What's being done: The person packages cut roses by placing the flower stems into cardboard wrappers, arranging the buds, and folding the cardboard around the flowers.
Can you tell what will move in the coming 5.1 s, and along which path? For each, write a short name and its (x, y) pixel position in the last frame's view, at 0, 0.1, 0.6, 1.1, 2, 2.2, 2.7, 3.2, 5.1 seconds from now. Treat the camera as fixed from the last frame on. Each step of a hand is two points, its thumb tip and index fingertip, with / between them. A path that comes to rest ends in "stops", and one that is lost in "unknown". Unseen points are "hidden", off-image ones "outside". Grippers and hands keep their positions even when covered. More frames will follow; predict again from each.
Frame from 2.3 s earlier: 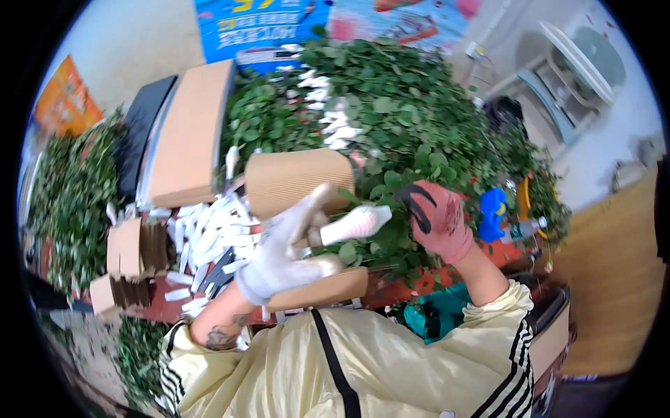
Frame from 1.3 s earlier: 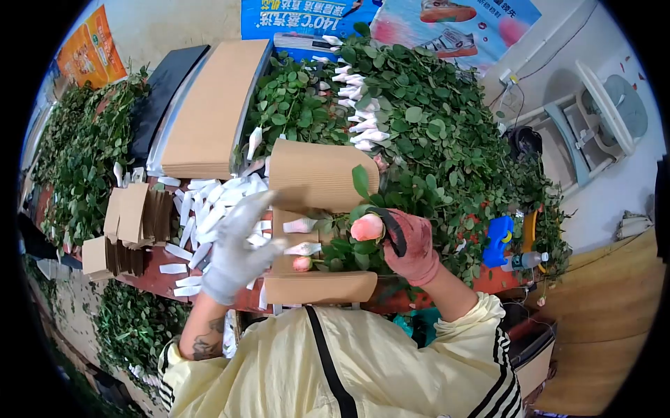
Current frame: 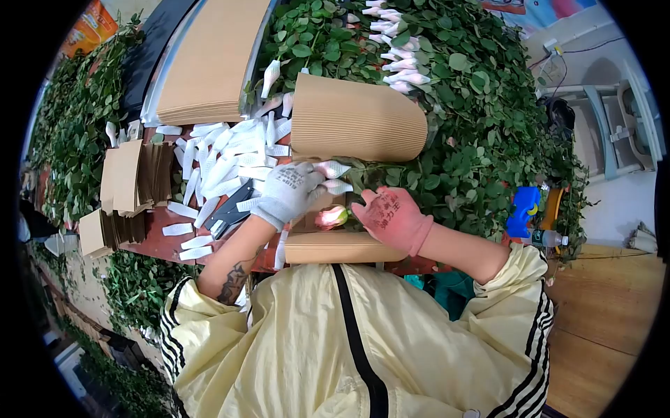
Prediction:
pink rose with leafy stem: (333, 216) (337, 216) (393, 192) (328, 198) (315, 202) (320, 203) (322, 205) (322, 205) hidden
left hand: (321, 190)/(318, 179) (322, 185)/(319, 175) (324, 183)/(318, 175) (288, 197)/(289, 186) (310, 228)/(316, 222) (309, 230)/(319, 223) (314, 220)/(324, 206) (309, 223)/(317, 209) (320, 212)/(328, 193)
right hand: (370, 219)/(361, 205) (374, 214)/(367, 206) (430, 211)/(420, 182) (353, 213)/(353, 192) (340, 228)/(342, 214) (347, 215)/(356, 203) (342, 216)/(348, 207) (349, 199)/(353, 189) (360, 175)/(361, 170)

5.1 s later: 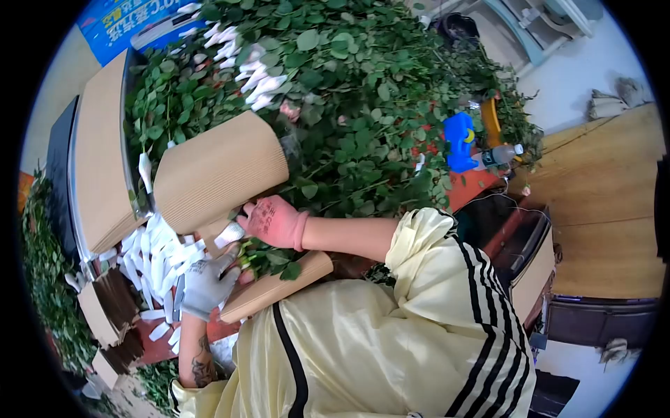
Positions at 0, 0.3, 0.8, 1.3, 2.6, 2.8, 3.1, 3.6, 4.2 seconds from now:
pink rose with leafy stem: (231, 234) (279, 104) (226, 243) (232, 236) (231, 250) stops
pink rose with leafy stem: hidden hidden hidden hidden hidden hidden hidden (274, 69) (535, 28)
white mesh bud sleeve: (228, 236) (268, 103) (219, 247) (221, 243) hidden hidden hidden hidden hidden
left hand: (236, 271)/(235, 249) (234, 272)/(233, 252) (237, 275)/(235, 255) (229, 267)/(222, 244) (192, 272)/(191, 257) (234, 255)/(227, 234) (234, 259)/(229, 241) (233, 253)/(230, 242) (232, 257)/(227, 248)
right hand: (254, 216)/(253, 212) (349, 110)/(348, 97) (260, 235)/(246, 223) (256, 233)/(243, 220) (248, 231)/(245, 226) (251, 232)/(247, 225) (266, 154)/(255, 128) (292, 71)/(290, 71) (505, 15)/(508, 11)

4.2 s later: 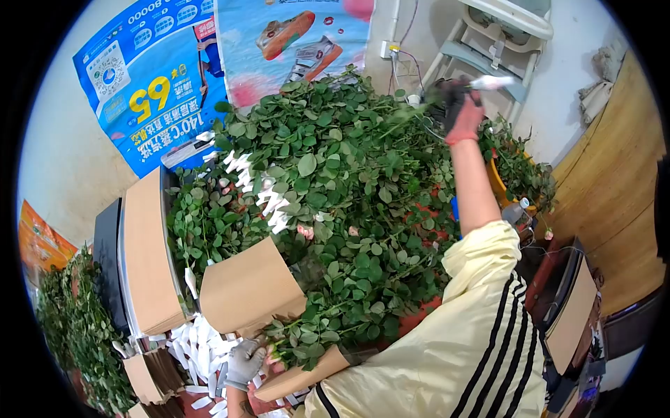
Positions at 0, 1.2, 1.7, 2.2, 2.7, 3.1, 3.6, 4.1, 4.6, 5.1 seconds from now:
pink rose with leafy stem: hidden hidden (281, 153) (517, 30) (391, 183) (289, 364) (296, 327) (322, 357) (364, 366) (251, 328)
white mesh bud sleeve: hidden hidden (277, 153) (516, 29) (388, 161) (281, 371) hidden hidden hidden hidden
left hand: (265, 351)/(261, 344) (266, 352)/(263, 341) (266, 355)/(265, 343) (267, 353)/(263, 343) (257, 373)/(234, 344) (269, 392)/(253, 374) (224, 370)/(204, 348) (319, 375)/(306, 351) (249, 372)/(243, 350) (279, 365)/(267, 344)
right hand: (454, 86)/(456, 79) (290, 171)/(289, 167) (304, 149)/(300, 146) (486, 45)/(495, 40) (419, 194)/(419, 165) (335, 346)/(306, 347) (337, 323)/(321, 313) (339, 338)/(322, 330) (384, 322)/(383, 299) (275, 334)/(266, 330)

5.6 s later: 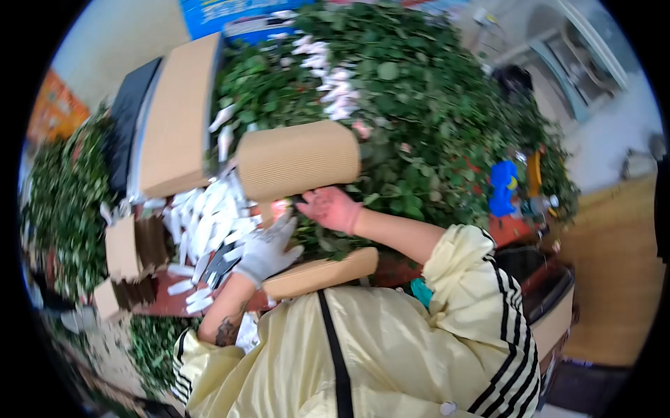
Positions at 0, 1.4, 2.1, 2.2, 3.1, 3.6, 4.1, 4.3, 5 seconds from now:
long corrugated cardboard wrapper: (301, 181) (301, 181) (301, 181) (301, 181) (317, 257) (325, 218) (312, 222) stops
small cardboard insert: (121, 247) (121, 247) (121, 247) (121, 247) (121, 247) (121, 247) (119, 242) (124, 240) (98, 239)
left hand: (297, 250)/(291, 219) (287, 247)/(290, 224) (289, 245)/(293, 228) (285, 242)/(289, 229) (266, 279)/(260, 240) (273, 286)/(276, 263) (129, 245)/(99, 241) (132, 248)/(103, 248) (96, 254)/(88, 253)
right hand: (324, 206)/(314, 201) (361, 197)/(360, 178) (309, 210)/(307, 203) (309, 212)/(306, 203) (394, 210)/(363, 213) (297, 255)/(275, 240) (296, 260)/(277, 247) stops

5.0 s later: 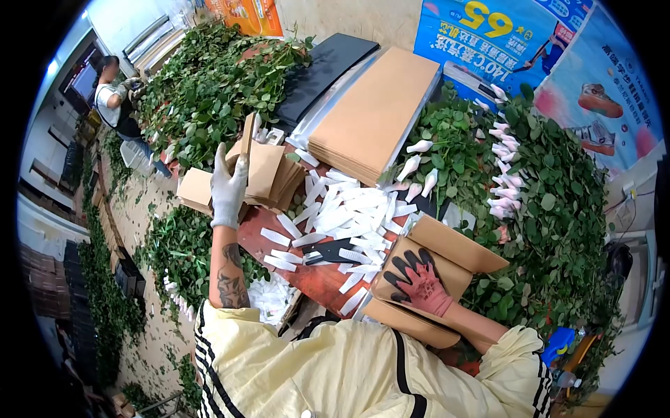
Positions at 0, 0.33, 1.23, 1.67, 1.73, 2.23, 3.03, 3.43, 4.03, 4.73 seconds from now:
long corrugated cardboard wrapper: (430, 279) (429, 280) (429, 290) (428, 285) (428, 286) (429, 288) (420, 301) (424, 285) stops
small cardboard insert: (247, 143) (391, 226) (409, 262) (403, 266) (405, 264) (417, 270) (428, 280) (417, 274) stops
left hand: (242, 155)/(227, 144) (370, 256)/(364, 213) (384, 292)/(395, 246) (290, 182)/(276, 160) (327, 214)/(322, 205) (400, 311)/(407, 294) (395, 318)/(394, 307) (397, 313)/(398, 302) (403, 319)/(404, 303) (399, 277)/(389, 270)
right hand: (399, 300)/(394, 279) (398, 300)/(403, 268) (417, 277)/(412, 264) (419, 279)/(421, 261) (421, 279)/(421, 263) (430, 275)/(428, 268) (441, 280)/(435, 276) (430, 278)/(438, 277) (432, 279)/(435, 282) (415, 267)/(426, 264)

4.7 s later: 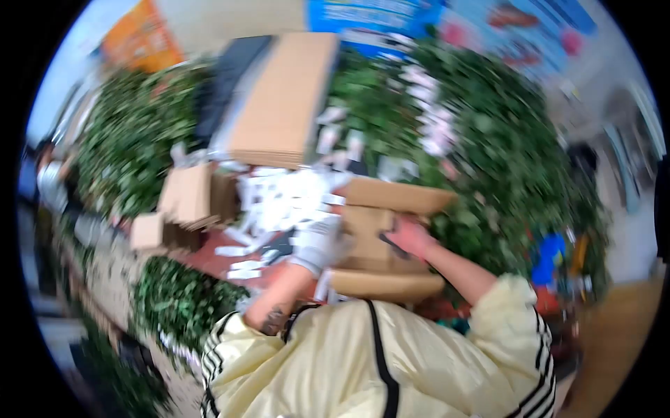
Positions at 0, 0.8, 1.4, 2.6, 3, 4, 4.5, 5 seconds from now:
bunch of mesh-sleeved roses: hidden hidden hidden (459, 115) (444, 120) (468, 123) hidden (487, 201)
left hand: (348, 243)/(338, 240) (406, 297)/(399, 284) (381, 278)/(378, 270) (377, 279)/(373, 271) (373, 279)/(370, 272) (380, 282)/(373, 274) (379, 292)/(373, 271) (365, 290)/(364, 266)
right hand: (363, 229)/(376, 222) (414, 249)/(415, 242) (376, 250)/(379, 236) (488, 126)/(487, 113) (470, 123)/(467, 113) (496, 128)/(494, 118) (650, 152)/(651, 147) (533, 203)/(529, 169)

